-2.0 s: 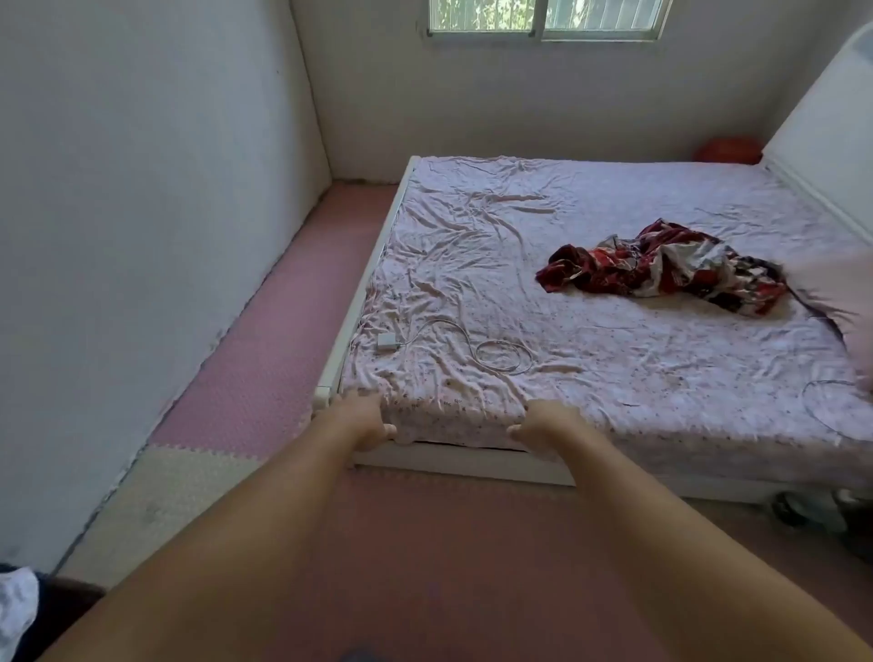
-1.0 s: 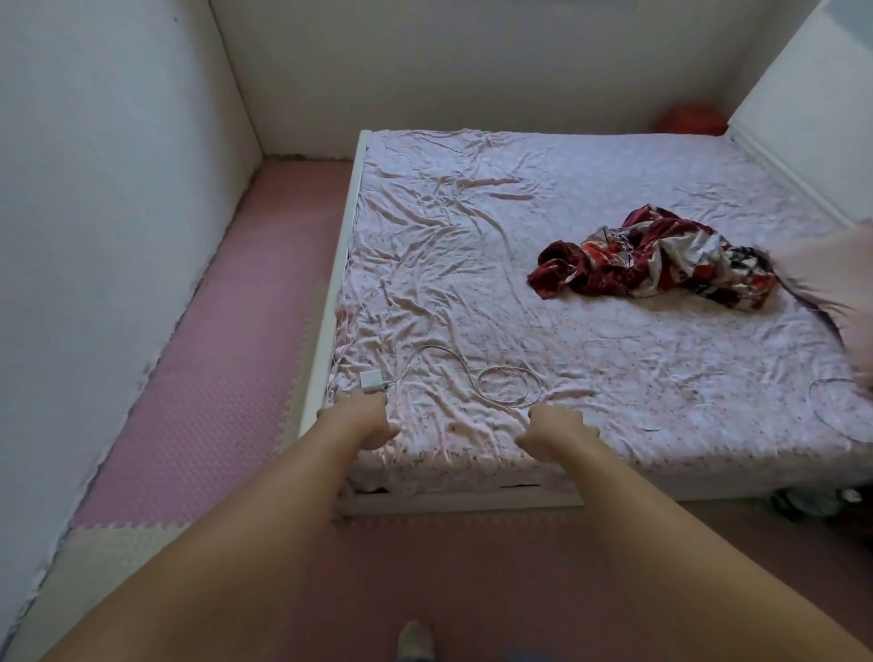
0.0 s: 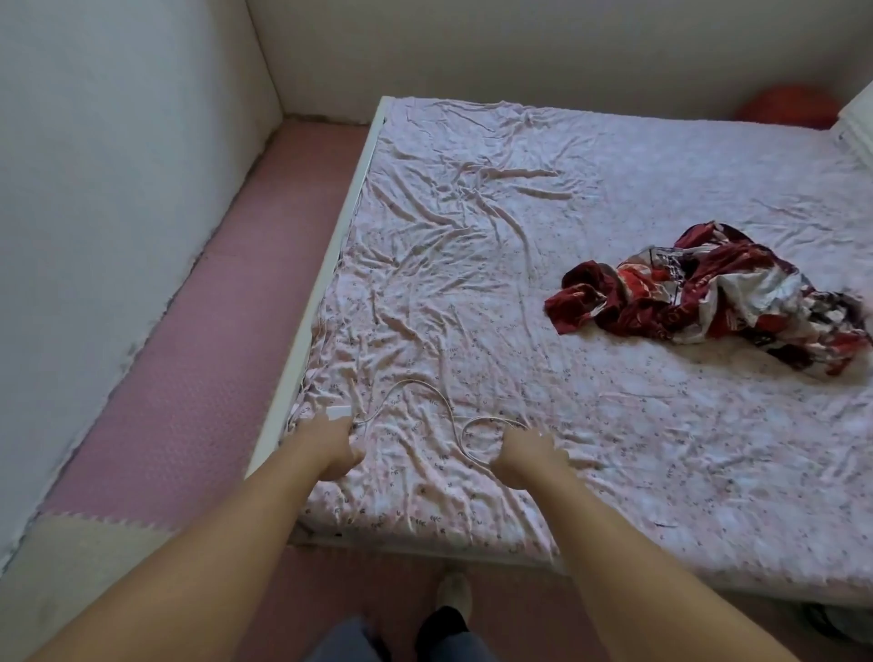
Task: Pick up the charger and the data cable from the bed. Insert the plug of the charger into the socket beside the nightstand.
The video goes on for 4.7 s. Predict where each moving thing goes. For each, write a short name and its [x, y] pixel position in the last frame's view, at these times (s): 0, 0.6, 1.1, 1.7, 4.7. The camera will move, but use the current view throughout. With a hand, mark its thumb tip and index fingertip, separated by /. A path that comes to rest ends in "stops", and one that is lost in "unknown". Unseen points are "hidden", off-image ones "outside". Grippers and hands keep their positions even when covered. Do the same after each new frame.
white charger plug: [338, 412] [338, 412] [338, 412] [342, 410] outside
white data cable: [462, 434] [462, 434] [462, 434] [458, 418] outside
left hand: [362, 450]/[346, 425] [349, 445]/[344, 417] [354, 434]/[345, 403] [360, 418]/[352, 409] outside
right hand: [508, 459]/[505, 455] [475, 467]/[511, 461] [480, 423]/[519, 441] [467, 397]/[504, 424] unknown

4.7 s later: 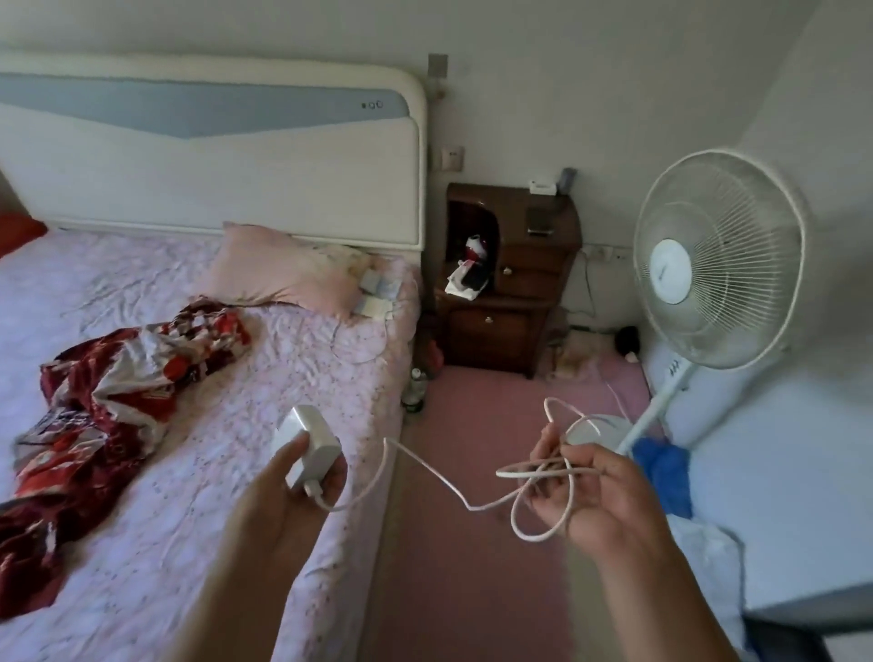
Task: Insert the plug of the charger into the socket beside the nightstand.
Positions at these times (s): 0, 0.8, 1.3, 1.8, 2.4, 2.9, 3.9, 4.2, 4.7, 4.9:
white charger plug: [310, 445] [393, 299] [419, 251] [456, 217] [466, 198] [451, 161] [490, 147] [490, 142] [486, 127] [480, 125]
white data cable: [535, 480] [539, 363] [538, 311] [554, 263] [557, 232] [536, 200] [557, 173] [554, 169] [546, 156] [539, 155]
left hand: [310, 433]/[325, 427] [403, 294]/[407, 299] [425, 252]/[428, 255] [459, 219]/[457, 220] [470, 196]/[465, 203] [454, 160]/[454, 171] [493, 146]/[486, 155] [492, 141]/[487, 149] [490, 127]/[485, 136] [482, 125]/[479, 133]
right hand: [552, 454]/[540, 427] [559, 339]/[565, 324] [550, 287]/[557, 274] [564, 243]/[571, 230] [567, 212]/[571, 200] [545, 178]/[548, 170] [563, 156]/[564, 149] [561, 153]/[562, 146] [550, 139]/[551, 133] [542, 136]/[543, 132]

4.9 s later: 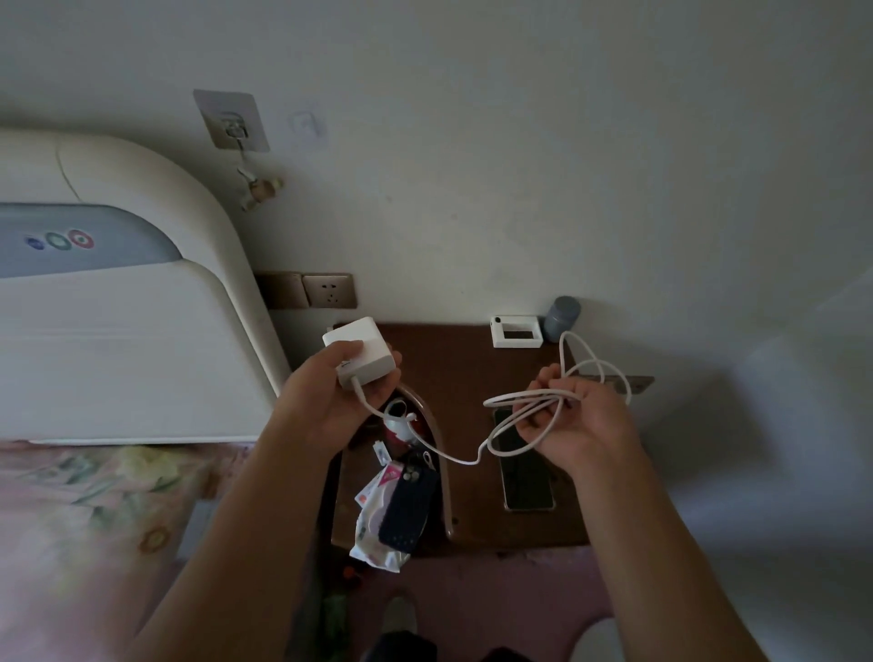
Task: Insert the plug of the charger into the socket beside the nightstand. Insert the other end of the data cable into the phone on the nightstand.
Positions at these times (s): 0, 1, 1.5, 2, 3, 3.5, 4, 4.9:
white charger plug: [360, 351] [361, 317] [343, 316] [332, 305] [330, 301] [330, 300] [331, 299] [339, 298]
white data cable: [529, 407] [495, 373] [457, 374] [442, 371] [426, 368] [428, 372] [477, 384] [543, 425]
left hand: [367, 348]/[367, 338] [358, 316]/[342, 304] [340, 316]/[335, 304] [328, 305]/[323, 292] [327, 301]/[320, 292] [327, 296]/[318, 294] [322, 293]/[313, 297] [386, 362]/[385, 351]
right hand: [540, 382]/[540, 363] [497, 350]/[493, 336] [456, 355]/[452, 342] [441, 353]/[436, 345] [427, 352]/[425, 344] [429, 357]/[426, 348] [477, 364]/[467, 360] [558, 399]/[552, 399]

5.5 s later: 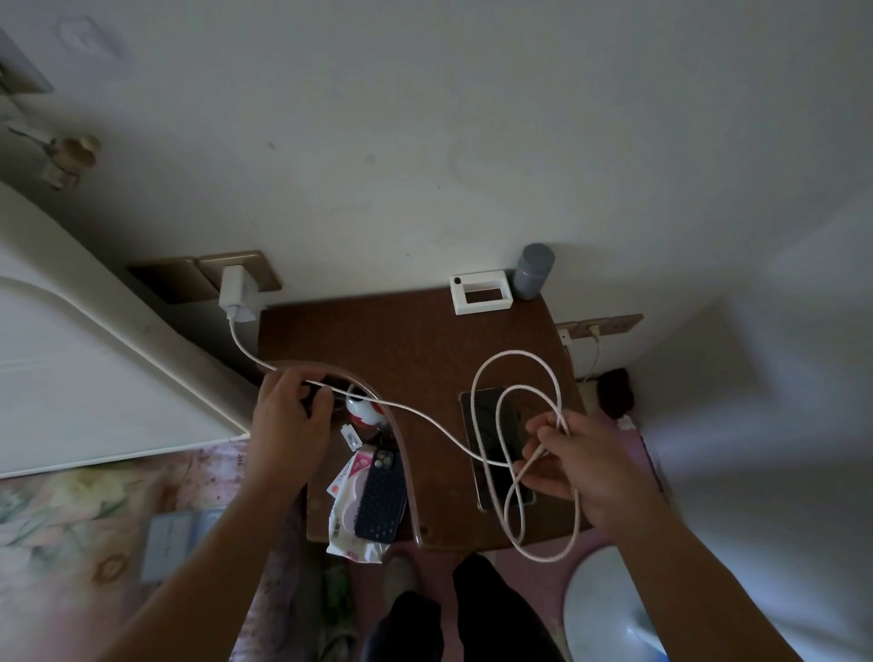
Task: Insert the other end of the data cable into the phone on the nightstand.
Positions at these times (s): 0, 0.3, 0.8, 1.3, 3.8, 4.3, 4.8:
white data cable: [510, 453] [503, 481] [495, 493] [490, 493] hidden hidden [499, 558]
left hand: [323, 388]/[325, 376] [331, 395]/[333, 382] [339, 408]/[340, 394] [341, 411]/[344, 398] unknown
right hand: [540, 431]/[524, 432] [511, 464]/[510, 430] [518, 451]/[537, 447] [527, 468]/[513, 413] unknown

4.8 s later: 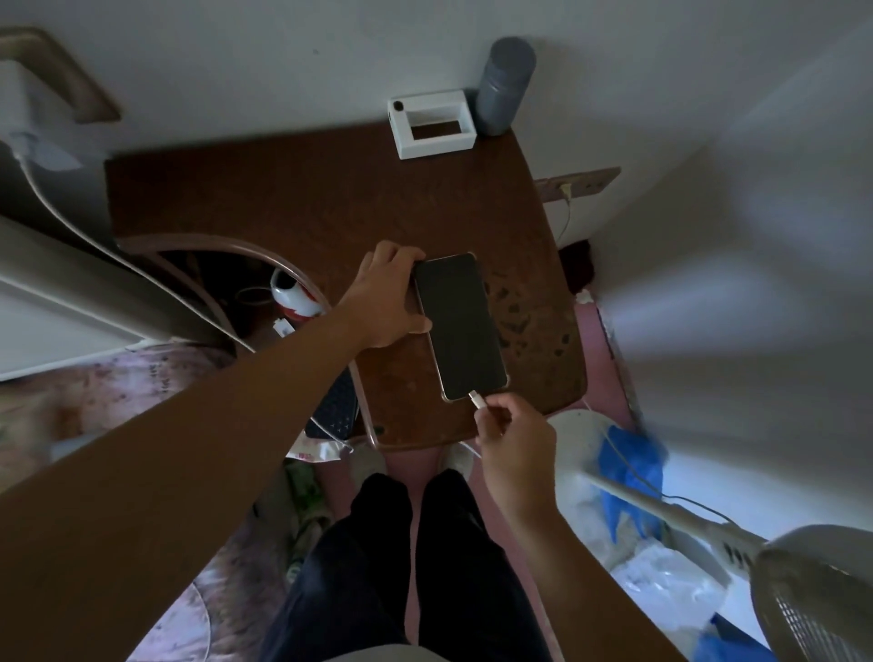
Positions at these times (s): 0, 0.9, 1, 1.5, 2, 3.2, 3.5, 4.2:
white data cable: [469, 449] [462, 467] [463, 467] [460, 478] [463, 471] [461, 472] [467, 469] [469, 468]

